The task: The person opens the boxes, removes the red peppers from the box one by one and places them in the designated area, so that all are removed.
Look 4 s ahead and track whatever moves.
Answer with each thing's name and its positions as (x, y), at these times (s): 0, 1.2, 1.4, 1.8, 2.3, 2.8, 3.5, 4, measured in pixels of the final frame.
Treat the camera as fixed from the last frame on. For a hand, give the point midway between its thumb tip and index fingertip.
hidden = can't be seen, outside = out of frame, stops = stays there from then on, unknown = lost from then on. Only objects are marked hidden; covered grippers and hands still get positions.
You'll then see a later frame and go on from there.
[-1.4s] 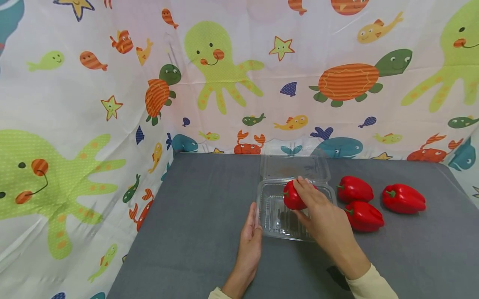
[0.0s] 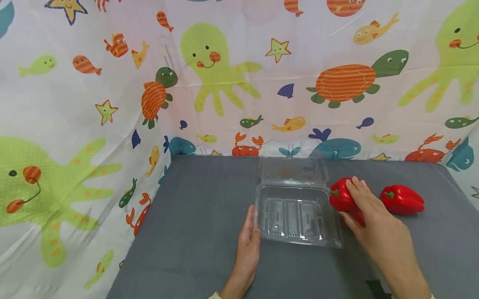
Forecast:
red bell pepper: (347, 195) (403, 205) (409, 210) (410, 216) (409, 220) (409, 223) stops
right hand: (344, 202) (403, 207) (409, 212) (410, 216) (410, 220) (408, 222) stops

